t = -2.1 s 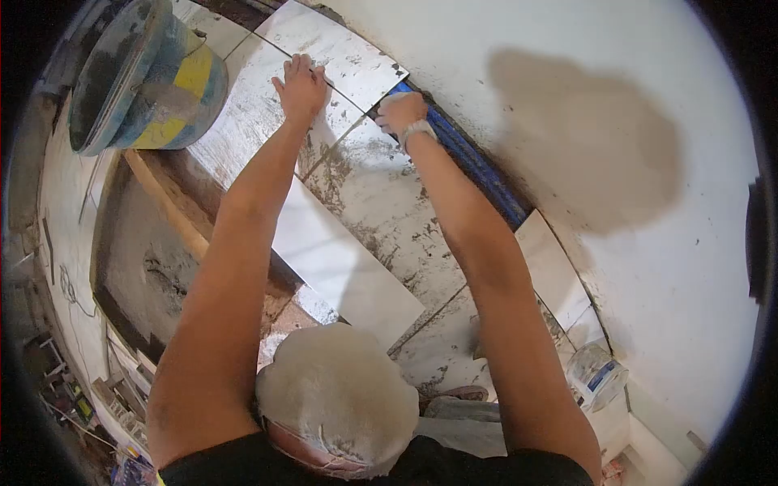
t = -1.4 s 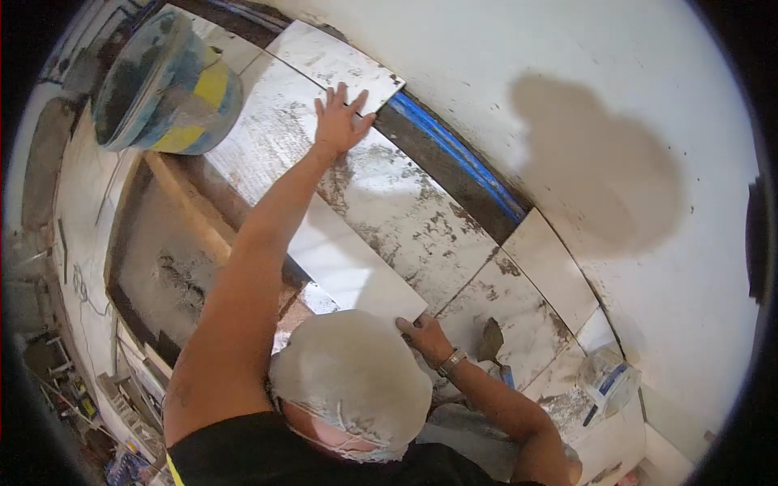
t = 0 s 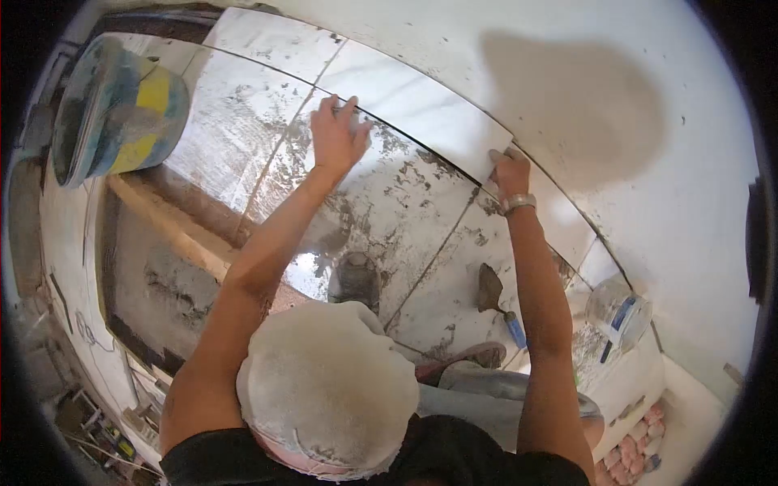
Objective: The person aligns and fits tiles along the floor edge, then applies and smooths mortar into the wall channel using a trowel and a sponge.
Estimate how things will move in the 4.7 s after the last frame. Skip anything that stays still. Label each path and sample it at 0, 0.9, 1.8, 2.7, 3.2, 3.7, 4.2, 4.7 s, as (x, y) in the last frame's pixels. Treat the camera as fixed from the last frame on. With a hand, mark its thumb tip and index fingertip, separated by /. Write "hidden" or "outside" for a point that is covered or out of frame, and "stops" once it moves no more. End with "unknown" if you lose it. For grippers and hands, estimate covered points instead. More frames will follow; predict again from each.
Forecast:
left hand: (367, 126)/(355, 100) (364, 115)/(353, 94) (325, 91)/(322, 76) (315, 88)/(316, 75) (309, 88)/(312, 81) (323, 87)/(320, 82) (326, 84)/(319, 86) (302, 82)/(303, 74)
right hand: (490, 151)/(490, 154) (504, 170)/(506, 160) (487, 187)/(493, 186) (485, 177)/(483, 181) (484, 169)/(487, 164) (501, 174)/(495, 166) stops

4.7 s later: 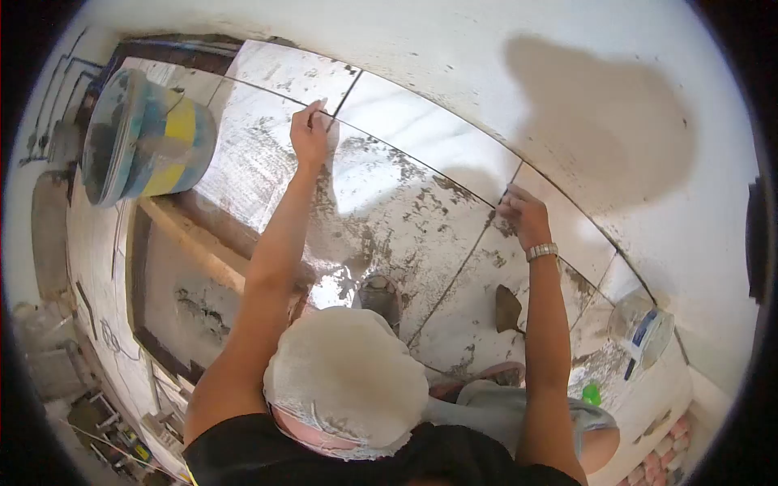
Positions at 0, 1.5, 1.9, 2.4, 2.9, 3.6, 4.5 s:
clean white marbled tile strip: (432, 134) (420, 126) (420, 126) (420, 126) (420, 126) (412, 125) (361, 98)
mortar-stained white tile strip: (294, 73) (298, 77) (295, 75) (292, 73) (272, 54) (248, 49) (246, 45)
left hand: (321, 115)/(321, 107) (283, 75)/(291, 47) (280, 72)/(288, 49) (265, 65)/(274, 50) (281, 44)/(297, 34) (252, 40)/(264, 25) (284, 68)/(284, 60)
right hand: (511, 199)/(507, 188) (492, 185)/(490, 192) (497, 180)/(494, 185) (508, 179)/(518, 171) (503, 170)/(508, 172) (497, 156)/(499, 159) (444, 139)/(458, 141)

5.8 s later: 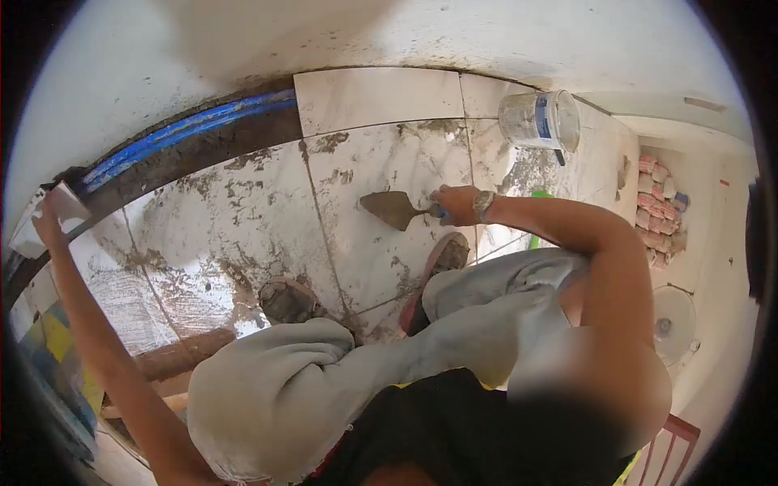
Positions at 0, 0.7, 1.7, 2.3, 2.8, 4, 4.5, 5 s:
off-white tile strip: (379, 97) (408, 96) (212, 301) (170, 481) outside hidden hidden hidden
blue-handled trowel: (399, 210) (496, 194) (476, 202) hidden hidden hidden hidden hidden
blue bucket with yellow label: (51, 371) (51, 371) (51, 371) (51, 371) (51, 371) hidden hidden (105, 373)
left hand: (50, 197)/(49, 193) (310, 122)/(304, 128) outside/(195, 473) outside outside unknown
right hand: (442, 219)/(440, 202) (507, 227)/(511, 221) (473, 204)/(464, 198) (484, 189)/(478, 178) (524, 164)/(510, 150) (475, 315)/(463, 306) (512, 337)/(506, 335) (504, 386)/(490, 379)

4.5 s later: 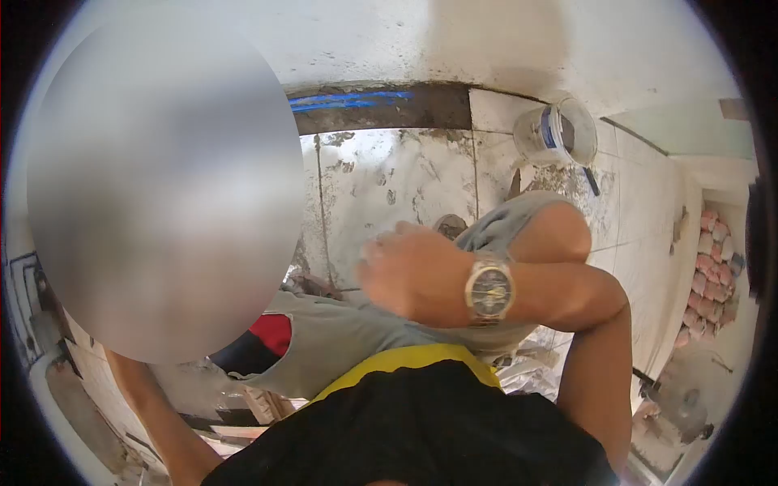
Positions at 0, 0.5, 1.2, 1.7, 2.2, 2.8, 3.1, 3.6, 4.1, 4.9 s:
blue bucket with yellow label: hidden (125, 232) (120, 251) (142, 234) (140, 238) stops
blue sponge: hidden hidden hidden hidden hidden (94, 253) (109, 156) (444, 102) (321, 88) (278, 105)
left hand: (95, 260)/(77, 260) (130, 243)/(106, 240) (110, 236)/(116, 232) (167, 168)/(162, 166) (254, 117)/(250, 118) (78, 252)/(88, 242) (84, 154)/(115, 130) (458, 105)/(454, 95) (331, 71)/(326, 79) (283, 118)/(283, 107)
right hand: (394, 287)/(389, 282) (356, 323)/(345, 309) (364, 120)/(373, 107) (527, 246)/(521, 239) (573, 215)/(573, 209) (436, 214)/(428, 214) (410, 238)/(407, 236) (422, 231)/(418, 232) stops

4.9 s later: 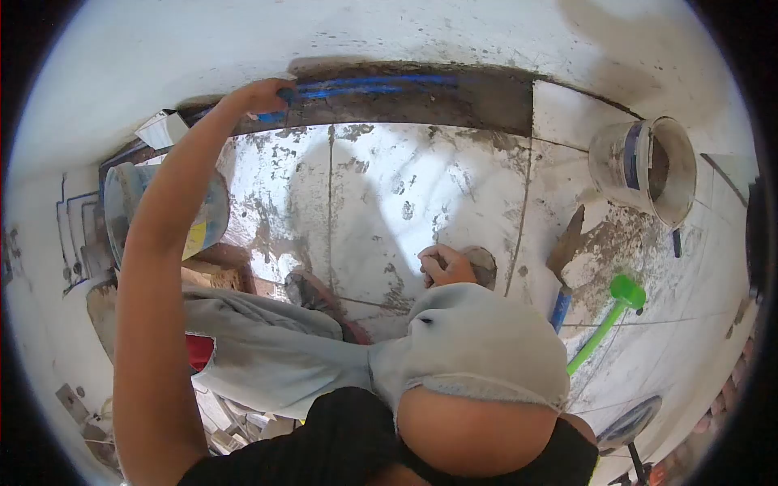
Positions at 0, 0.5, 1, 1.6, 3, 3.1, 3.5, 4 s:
blue sponge: (284, 94) (324, 97) hidden hidden (98, 198) (134, 194) (126, 195) (117, 196)
left hand: (288, 108)/(294, 94) (333, 103)/(324, 92) (472, 94)/(475, 80) (348, 77)/(347, 76) (96, 190)/(103, 192) (126, 184)/(128, 188) (170, 200)/(167, 196) (85, 204)/(92, 192)
right hand: (425, 259)/(421, 258) (431, 257)/(427, 258) (428, 269)/(429, 260) (440, 251)/(439, 248) (406, 239)/(413, 240) (415, 240)/(422, 241) (422, 255)/(426, 252) (421, 254)/(424, 251)

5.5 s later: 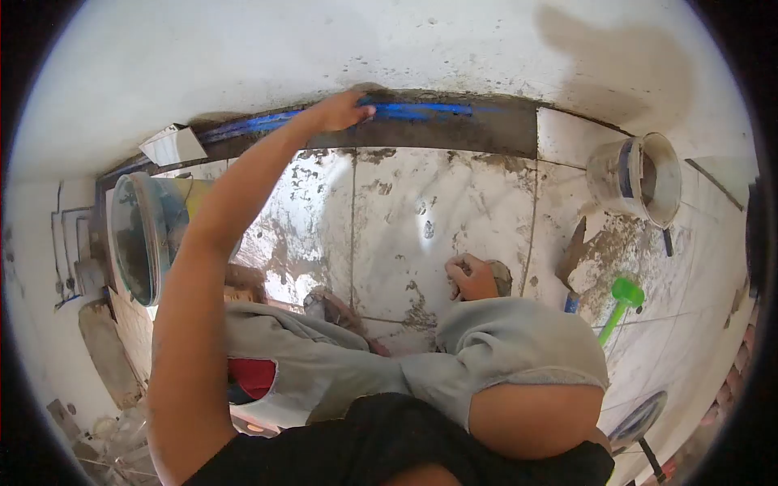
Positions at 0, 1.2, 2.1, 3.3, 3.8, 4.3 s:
blue-handled trowel: (571, 261) (573, 260) (291, 231) (215, 342) (204, 359) (287, 243)
blue bucket with yellow label: (156, 233) (156, 233) (172, 238) (150, 240) (154, 238) (169, 231)
blue sponge: (366, 107) (225, 70) (140, 254) (138, 250) stops
left hand: (367, 109)/(361, 97) (235, 74)/(229, 58) (140, 256)/(135, 241) (146, 263)/(138, 241) (149, 259)/(137, 239) (147, 250)/(140, 236)
right hand: (450, 268)/(448, 270) (565, 295)/(575, 288) (341, 261)/(321, 241) (221, 335)/(221, 329) (212, 351)/(221, 343) (322, 248)/(338, 242)

